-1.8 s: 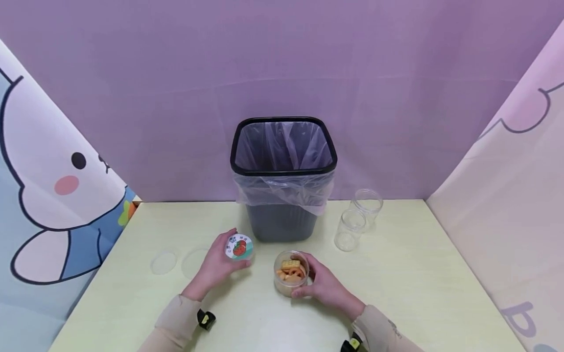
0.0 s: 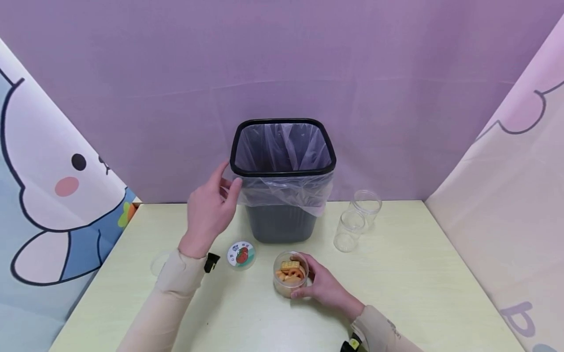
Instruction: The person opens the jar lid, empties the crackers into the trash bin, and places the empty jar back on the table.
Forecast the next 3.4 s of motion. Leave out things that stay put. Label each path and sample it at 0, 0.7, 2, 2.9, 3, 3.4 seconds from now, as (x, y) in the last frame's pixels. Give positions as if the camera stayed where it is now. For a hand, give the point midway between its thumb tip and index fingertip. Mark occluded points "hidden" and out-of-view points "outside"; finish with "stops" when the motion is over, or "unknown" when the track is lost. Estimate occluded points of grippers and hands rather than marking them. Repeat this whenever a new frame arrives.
clear plastic cracker jar: (290, 274) (290, 274) (326, 226) (365, 159) (364, 153) (351, 137)
left hand: (232, 170) (236, 149) stops
right hand: (289, 275) (290, 275) (324, 226) (364, 157) (363, 150) (350, 134)

